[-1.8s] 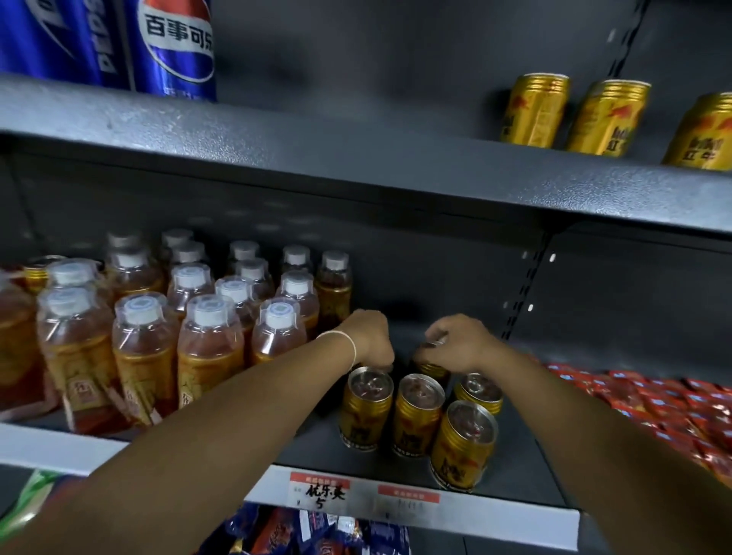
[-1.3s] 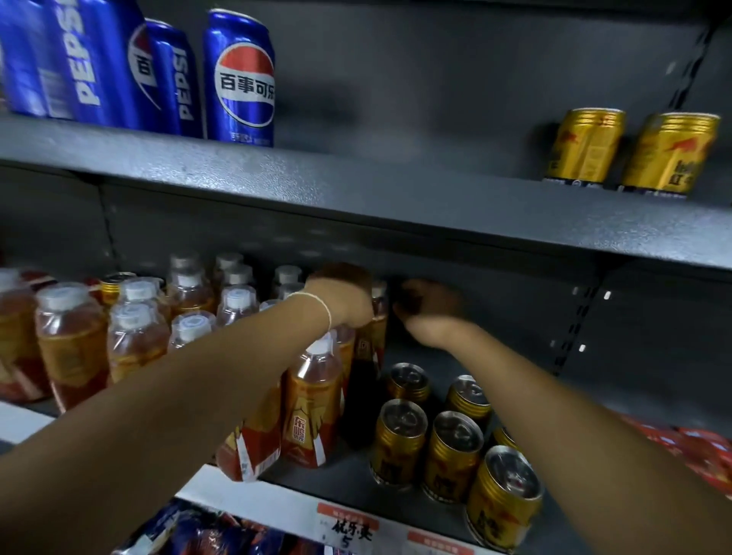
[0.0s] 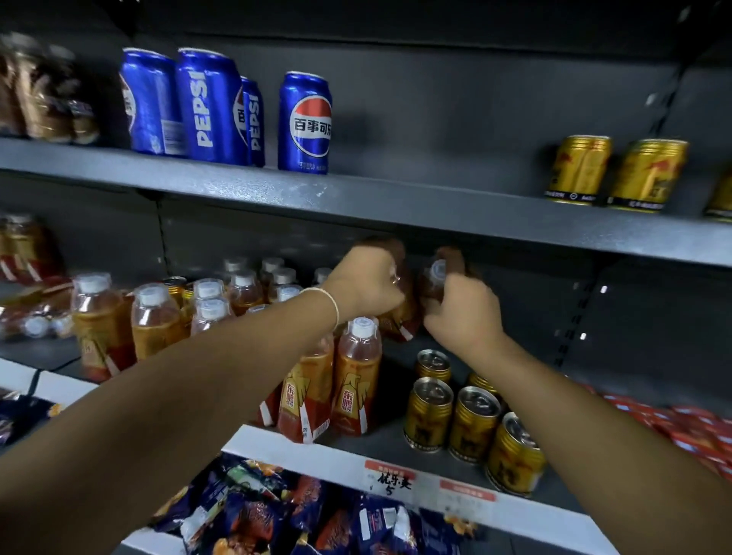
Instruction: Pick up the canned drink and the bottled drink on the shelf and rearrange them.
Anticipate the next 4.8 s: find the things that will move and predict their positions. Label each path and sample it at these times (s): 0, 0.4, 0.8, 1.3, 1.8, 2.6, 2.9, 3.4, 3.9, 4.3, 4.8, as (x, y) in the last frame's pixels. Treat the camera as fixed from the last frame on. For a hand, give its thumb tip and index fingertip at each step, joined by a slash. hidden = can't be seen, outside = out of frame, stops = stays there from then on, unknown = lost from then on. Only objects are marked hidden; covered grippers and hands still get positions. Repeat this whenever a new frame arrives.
amber energy drink bottle: (398, 307) (355, 329) (67, 483) outside outside outside outside outside outside outside outside
amber energy drink bottle: (432, 288) (398, 328) (158, 470) outside outside outside outside outside outside outside outside
left hand: (400, 288)/(394, 283) (346, 321)/(359, 260) (66, 438)/(91, 390) outside outside outside outside outside outside outside outside
right hand: (423, 306)/(439, 253) (379, 369)/(412, 272) (169, 431)/(199, 331) outside outside outside outside outside outside outside outside

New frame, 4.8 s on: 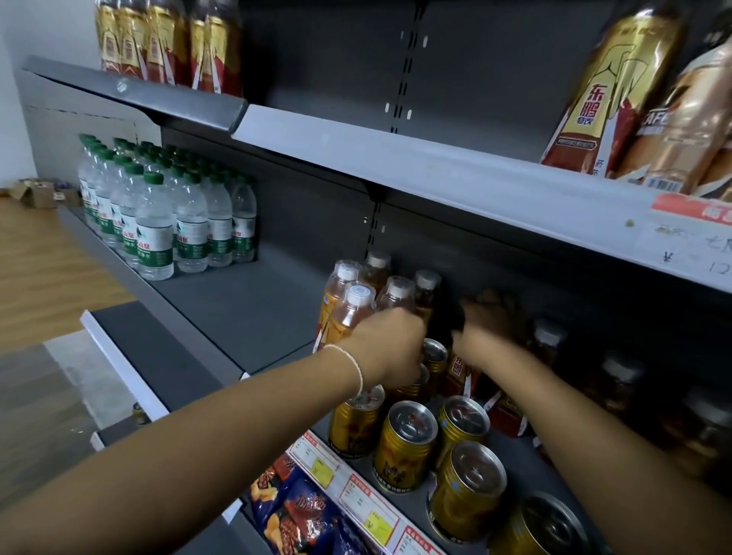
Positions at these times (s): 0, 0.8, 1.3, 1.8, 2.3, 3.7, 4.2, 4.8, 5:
amber energy drink bottle: (463, 364) (479, 330) (479, 330) (479, 330) hidden hidden hidden hidden hidden
gold Red Bull can: (412, 382) (413, 368) (434, 344) (607, 399) hidden hidden hidden hidden hidden
gold Red Bull can: (432, 359) (425, 355) (481, 346) (692, 460) hidden hidden hidden hidden hidden
left hand: (420, 357)/(406, 351) (414, 383)/(411, 373) (443, 360)/(431, 321) (622, 428)/(605, 375) unknown
right hand: (450, 333)/(455, 310) (432, 371)/(416, 332) (484, 362)/(495, 305) (697, 485)/(712, 403) unknown

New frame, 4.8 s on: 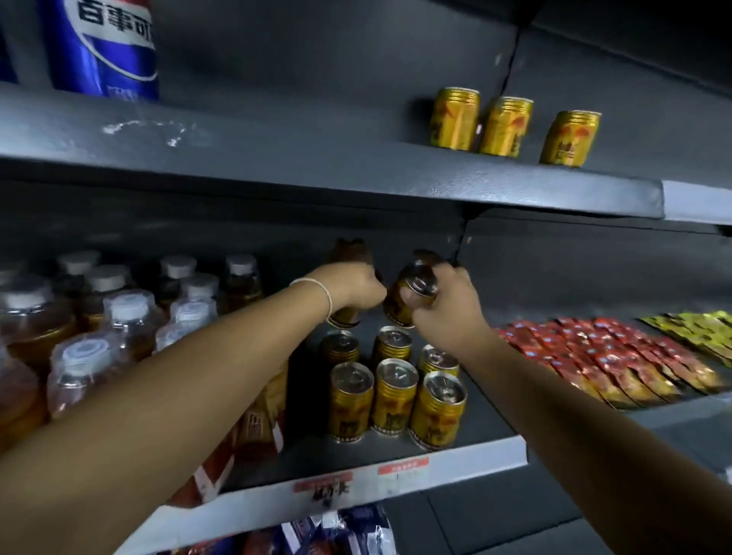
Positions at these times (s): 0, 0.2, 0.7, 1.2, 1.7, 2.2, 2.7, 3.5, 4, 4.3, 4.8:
gold Red Bull can: (347, 300) (332, 298) (304, 320) (302, 338) (302, 342) (302, 342) hidden hidden hidden hidden hidden
gold Red Bull can: (409, 294) (395, 284) (356, 305) (347, 315) (348, 313) hidden hidden hidden hidden hidden hidden
amber energy drink bottle: (200, 435) (200, 435) (200, 435) (200, 435) (200, 435) (200, 435) (187, 424) (181, 448) (168, 468) outside hidden
amber energy drink bottle: (263, 406) (263, 406) (263, 406) (263, 406) (263, 406) (263, 406) (257, 399) (256, 402) (240, 429) (136, 525) hidden
left hand: (377, 285)/(370, 286) (357, 277)/(352, 275) (322, 308)/(314, 300) (308, 337)/(297, 324) (305, 316)/(298, 310) (266, 272)/(279, 280) (195, 339)/(192, 344) (208, 415)/(210, 360) (162, 468)/(187, 397) outside unknown
right hand: (409, 294)/(418, 258) (392, 284)/(400, 245) (345, 311)/(343, 295) (337, 319)/(336, 307) (341, 306)/(335, 294) (294, 286)/(286, 284) (238, 355)/(246, 314) (249, 371)/(246, 326) (233, 418)/(224, 348) (67, 501)/(57, 409) unknown

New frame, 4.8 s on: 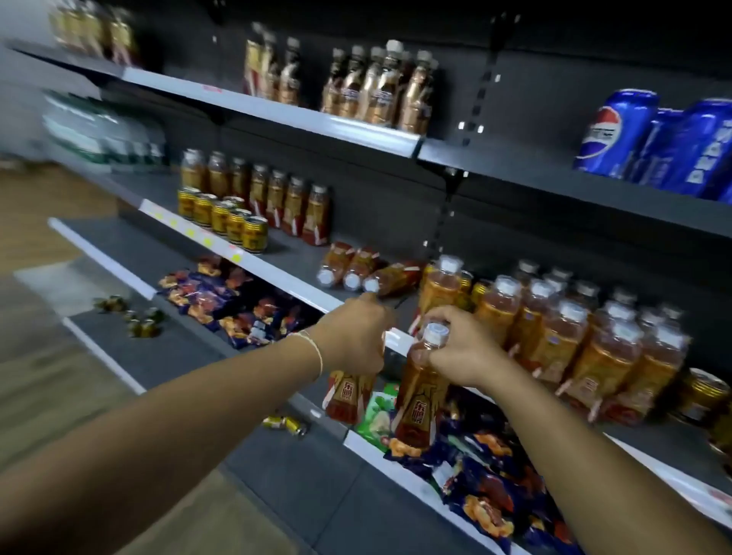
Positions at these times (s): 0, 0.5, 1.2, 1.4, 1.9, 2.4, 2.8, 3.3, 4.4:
amber energy drink bottle: (352, 380) (192, 345) (181, 207) (192, 184) (211, 159) (210, 171) (213, 182) stops
amber energy drink bottle: (420, 389) (259, 332) (218, 199) (223, 178) (229, 158) (235, 175) (235, 185) stops
left hand: (376, 346)/(386, 329) (207, 298)/(219, 280) (190, 187)/(196, 168) (193, 171)/(201, 150) (208, 151)/(214, 135) (215, 164)/(217, 147) (219, 175)/(222, 159) (222, 179)/(225, 163) (240, 222)/(249, 220)
right hand: (410, 357)/(419, 324) (246, 294)/(243, 265) (213, 191)/(215, 163) (220, 177)/(223, 151) (230, 164)/(227, 142) (229, 170)/(241, 153) (229, 174)/(244, 161) (243, 171)/(245, 165) (247, 219)/(262, 215)

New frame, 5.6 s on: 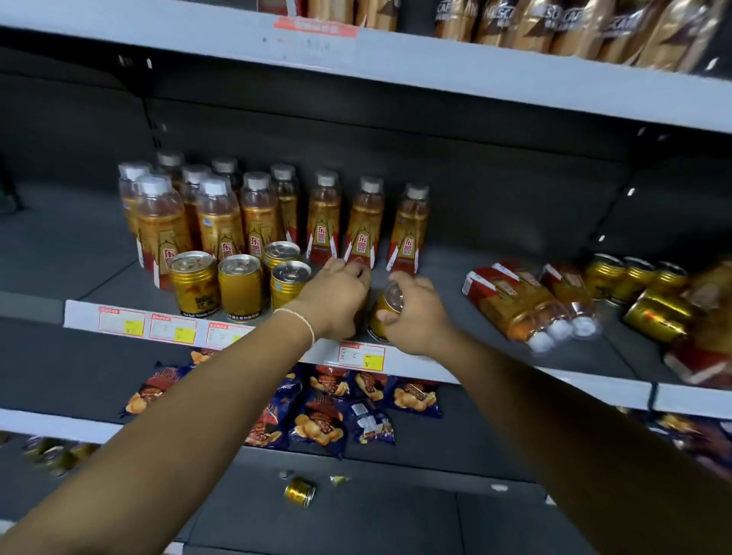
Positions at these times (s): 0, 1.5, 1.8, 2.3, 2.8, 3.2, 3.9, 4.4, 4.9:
gold Red Bull can: (343, 318) outside outside outside outside outside outside outside outside
gold Red Bull can: (387, 312) outside outside outside outside outside outside outside outside
left hand: (351, 318)/(366, 266) outside outside outside outside outside outside outside outside
right hand: (383, 313)/(389, 274) outside outside outside outside outside outside outside outside

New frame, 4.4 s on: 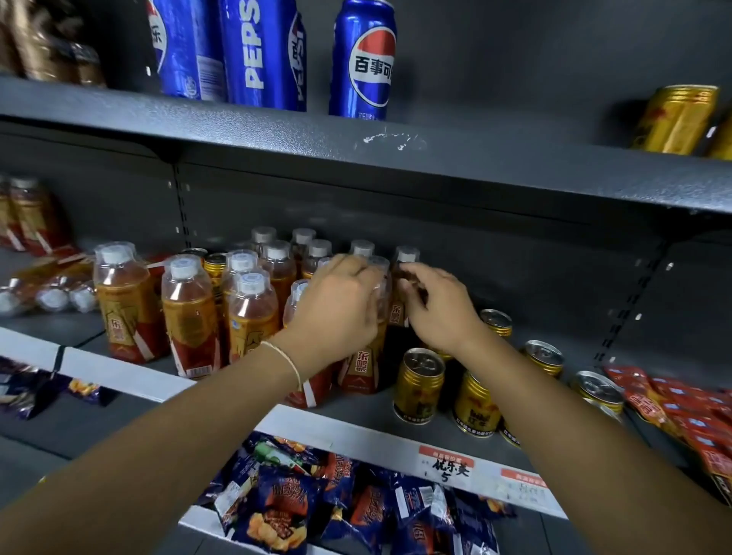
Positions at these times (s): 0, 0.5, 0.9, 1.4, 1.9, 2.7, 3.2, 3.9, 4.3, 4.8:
amber energy drink bottle: (307, 349) (308, 356) (305, 354) (212, 365) outside outside outside outside outside outside
amber energy drink bottle: (364, 343) (360, 341) (355, 345) (300, 365) (21, 439) outside outside outside outside outside
left hand: (369, 295)/(377, 273) (337, 334)/(337, 283) (316, 351)/(334, 303) (214, 375)/(224, 304) outside outside outside outside outside outside
right hand: (403, 282)/(399, 266) (349, 311)/(363, 264) (344, 339)/(348, 282) (267, 360)/(268, 282) outside outside outside outside outside outside

